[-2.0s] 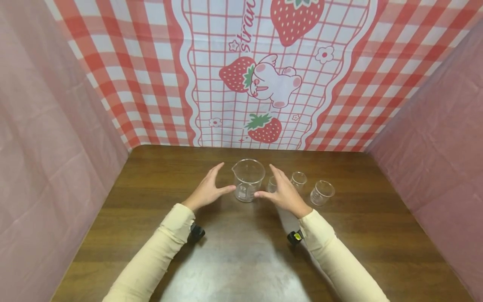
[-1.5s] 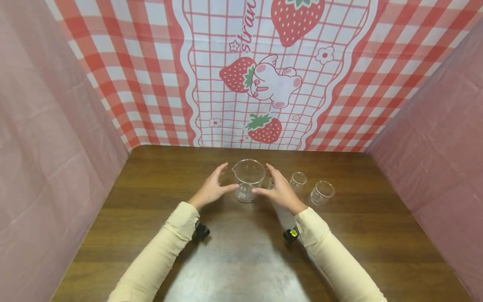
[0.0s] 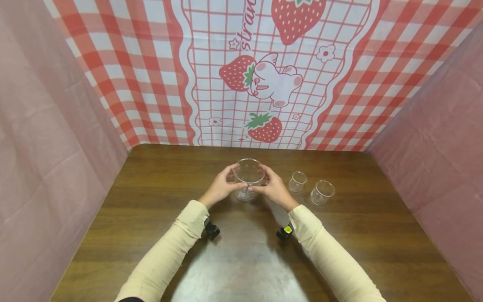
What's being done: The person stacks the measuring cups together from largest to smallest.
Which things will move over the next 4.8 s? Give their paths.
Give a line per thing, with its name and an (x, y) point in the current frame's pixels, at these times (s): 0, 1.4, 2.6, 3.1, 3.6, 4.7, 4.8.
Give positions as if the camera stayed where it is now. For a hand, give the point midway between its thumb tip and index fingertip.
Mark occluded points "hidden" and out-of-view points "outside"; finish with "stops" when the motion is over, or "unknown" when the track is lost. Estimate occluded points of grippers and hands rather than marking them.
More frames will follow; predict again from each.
large glass beaker: (248, 180) (249, 180) (249, 195) (248, 203) (248, 210) stops
left hand: (247, 174) (248, 174) (249, 189) (249, 198) (249, 206) stops
right hand: (258, 176) (259, 176) (261, 192) (260, 200) (260, 207) (261, 211) (260, 211)

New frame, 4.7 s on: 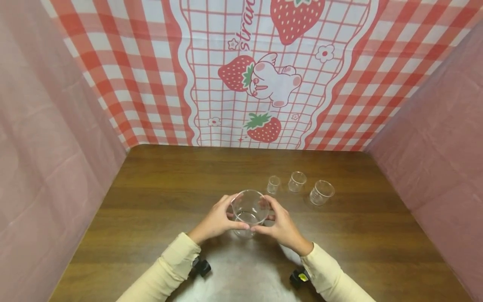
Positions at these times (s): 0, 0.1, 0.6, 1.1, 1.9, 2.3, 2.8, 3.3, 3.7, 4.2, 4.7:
right hand: (260, 212) (260, 212) (261, 212) (261, 212) (266, 203) (273, 193) (285, 180) (299, 176) (307, 175) (313, 176) (320, 178)

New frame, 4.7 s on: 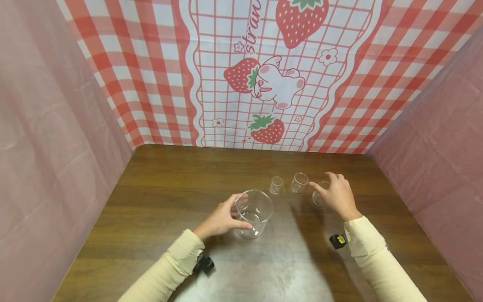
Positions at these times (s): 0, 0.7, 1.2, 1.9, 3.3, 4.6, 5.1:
medium glass beaker: (321, 194) (321, 194) (322, 194) (322, 193) (312, 185) (297, 183) (292, 184)
right hand: (322, 178) (327, 183) (327, 184) (327, 186) (315, 180) (301, 177) (295, 178)

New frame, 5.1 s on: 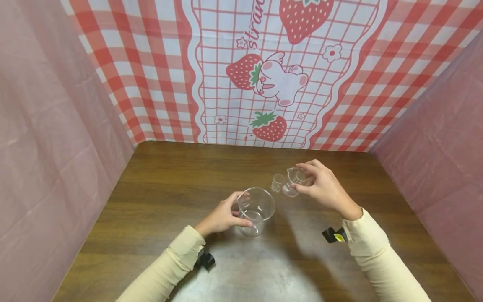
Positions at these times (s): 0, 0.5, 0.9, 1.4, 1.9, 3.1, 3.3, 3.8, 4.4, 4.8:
medium glass beaker: (294, 182) (287, 182) (282, 183) (275, 185) (268, 189) (260, 200) (259, 201) (256, 205) (253, 209) (252, 211)
right hand: (297, 176) (291, 177) (286, 178) (278, 180) (271, 185) (260, 195) (259, 197) (257, 200) (255, 206) (254, 207)

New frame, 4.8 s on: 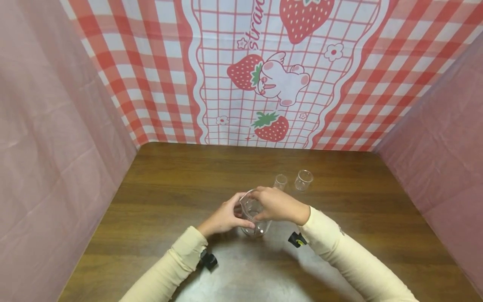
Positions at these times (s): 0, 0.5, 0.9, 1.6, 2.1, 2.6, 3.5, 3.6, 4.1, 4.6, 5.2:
right hand: (256, 208) (253, 210) (254, 211) (253, 211) (251, 208) (252, 202) (270, 180) (272, 178) (278, 175) (284, 172) (288, 170)

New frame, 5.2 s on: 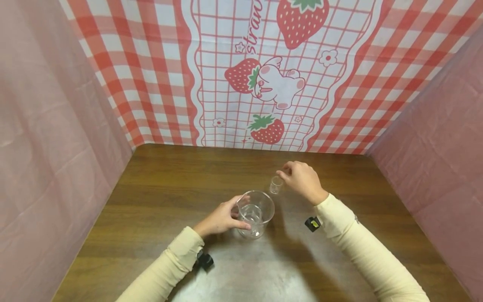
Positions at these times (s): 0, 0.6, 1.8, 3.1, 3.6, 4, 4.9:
right hand: (284, 172) (290, 169) (300, 172) (302, 181) (302, 180) (301, 176) (301, 172)

